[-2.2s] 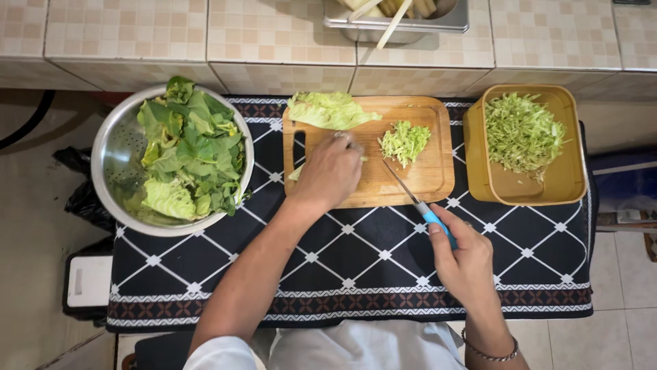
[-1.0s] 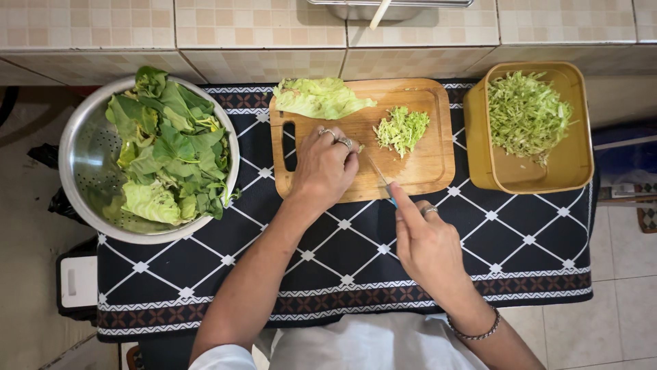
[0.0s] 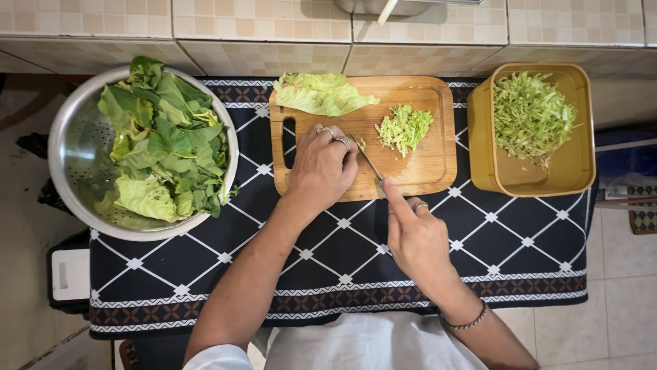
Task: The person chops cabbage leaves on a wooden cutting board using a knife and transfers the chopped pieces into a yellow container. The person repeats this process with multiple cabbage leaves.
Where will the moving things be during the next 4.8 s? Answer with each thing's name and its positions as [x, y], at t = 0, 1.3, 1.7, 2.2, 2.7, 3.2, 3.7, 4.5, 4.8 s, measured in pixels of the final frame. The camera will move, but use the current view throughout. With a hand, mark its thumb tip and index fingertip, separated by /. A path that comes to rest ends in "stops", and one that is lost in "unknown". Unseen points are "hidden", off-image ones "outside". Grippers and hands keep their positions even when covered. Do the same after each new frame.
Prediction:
left hand: [352, 153]/[350, 153] [347, 156]/[345, 153] [346, 156]/[344, 154] [345, 157]/[342, 156] [342, 159]/[333, 148] [350, 177]/[342, 161] [342, 160]/[343, 154] [347, 165]/[350, 157] [348, 163]/[346, 163]
right hand: [394, 211]/[386, 179] [389, 206]/[386, 176] [388, 207]/[384, 179] [392, 216]/[388, 184] [391, 203]/[388, 175] [398, 208]/[395, 180] [400, 209]/[396, 181] [401, 210]/[397, 182] [399, 220]/[394, 190]

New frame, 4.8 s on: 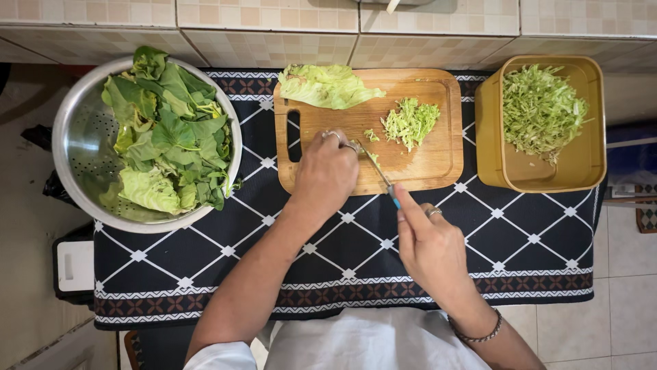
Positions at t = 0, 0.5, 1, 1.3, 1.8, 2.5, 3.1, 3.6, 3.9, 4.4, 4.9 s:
blue-handled knife: [388, 184] [384, 181] [383, 181] [387, 182] [387, 175] [386, 175] [383, 167] [385, 172] [381, 166] [379, 178] [374, 169]
left hand: [353, 157]/[350, 157] [353, 154]/[350, 152] [354, 155]/[349, 153] [348, 153]/[341, 139] [349, 149]/[350, 144] [356, 143]/[355, 141] [355, 143]/[353, 142] [353, 144]/[353, 139] [351, 145]/[350, 142] stops
right hand: [403, 216]/[399, 185] [395, 208]/[392, 180] [396, 212]/[392, 180] [402, 209]/[397, 180] [403, 201]/[398, 173] [398, 208]/[395, 175] [392, 195]/[392, 166] [397, 204]/[395, 173] [390, 195]/[389, 165] [392, 208]/[389, 178] [384, 197]/[381, 167]

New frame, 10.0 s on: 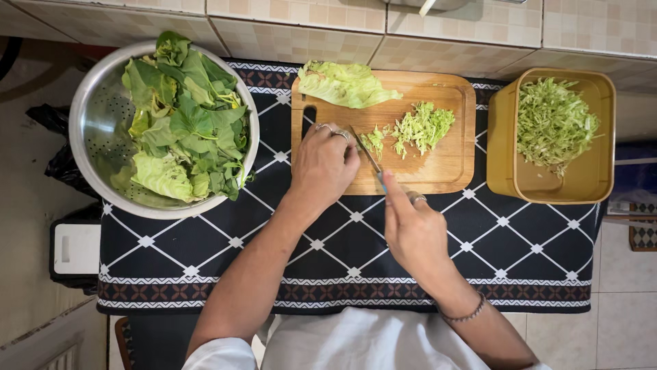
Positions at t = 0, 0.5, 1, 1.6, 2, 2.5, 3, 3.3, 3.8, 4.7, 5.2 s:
blue-handled knife: [379, 172] [383, 179] [381, 186] [378, 184] [376, 185] [371, 180] [415, 167] [393, 184] [391, 179] [388, 179] [385, 180]
small folded cabbage leaf: hidden hidden hidden hidden hidden [341, 151] [363, 147] hidden hidden [355, 147] [355, 147]
left hand: [352, 149]/[350, 146] [351, 150]/[349, 149] [350, 149]/[346, 151] [347, 151]/[346, 151] [347, 150]/[345, 150] [346, 152]/[344, 152] [366, 150]/[364, 146] [364, 148]/[363, 147] [362, 148]/[361, 146] [356, 149]/[356, 146] [356, 149]/[355, 147]
right hand: [389, 201]/[388, 172] [394, 208]/[394, 180] [394, 218]/[389, 187] [389, 214]/[386, 184] [387, 213]/[384, 186] [382, 210]/[379, 180] [420, 197]/[426, 168] [404, 216]/[403, 185] [401, 212]/[399, 179] [399, 213]/[396, 180] [395, 212]/[394, 179]

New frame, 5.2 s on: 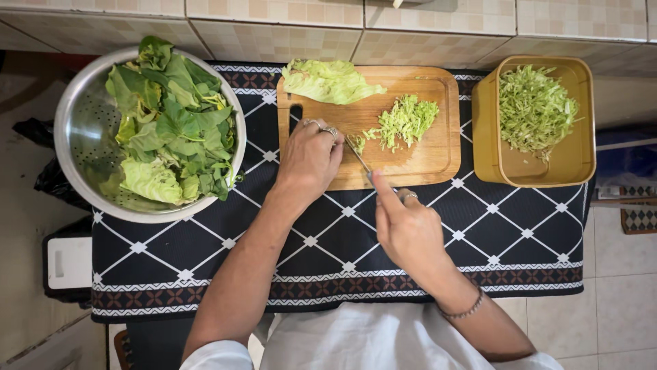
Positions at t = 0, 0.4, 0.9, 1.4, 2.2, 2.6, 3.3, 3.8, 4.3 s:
right hand: [381, 204]/[377, 171] [381, 194]/[378, 165] [375, 196]/[372, 161] [376, 195]/[371, 163] [379, 203]/[376, 171] [378, 205]/[375, 174] [370, 191]/[369, 158] [373, 198]/[369, 168] [374, 204]/[372, 173]

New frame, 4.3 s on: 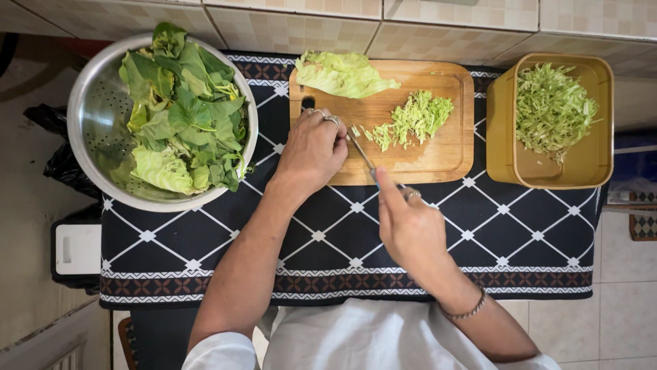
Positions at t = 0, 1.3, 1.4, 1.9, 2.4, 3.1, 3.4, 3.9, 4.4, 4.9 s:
blue-handled knife: [372, 169] [378, 162] [396, 154] [447, 146] [440, 152] [418, 165] [422, 164] [420, 166] [418, 168] [415, 169]
large pale green cabbage leaf: [343, 76] [343, 76] [343, 76] [353, 78] [338, 94] [337, 145] [333, 147] [335, 150] [338, 148] [339, 146]
left hand: [340, 139]/[338, 138] [337, 128]/[336, 123] [342, 129]/[340, 126] [364, 112]/[362, 104] [358, 115]/[354, 108] [384, 133]/[369, 123] [376, 140]/[381, 128] [378, 142]/[377, 134] [374, 139]/[372, 132] [381, 135]/[371, 134]
right hand: [383, 200]/[383, 169] [387, 187]/[387, 158] [406, 179]/[407, 150] [455, 170]/[459, 147] [450, 178]/[455, 153] [428, 189]/[431, 163] [433, 189]/[437, 163] [430, 192]/[434, 166] [429, 193]/[433, 169] [425, 195]/[430, 171]

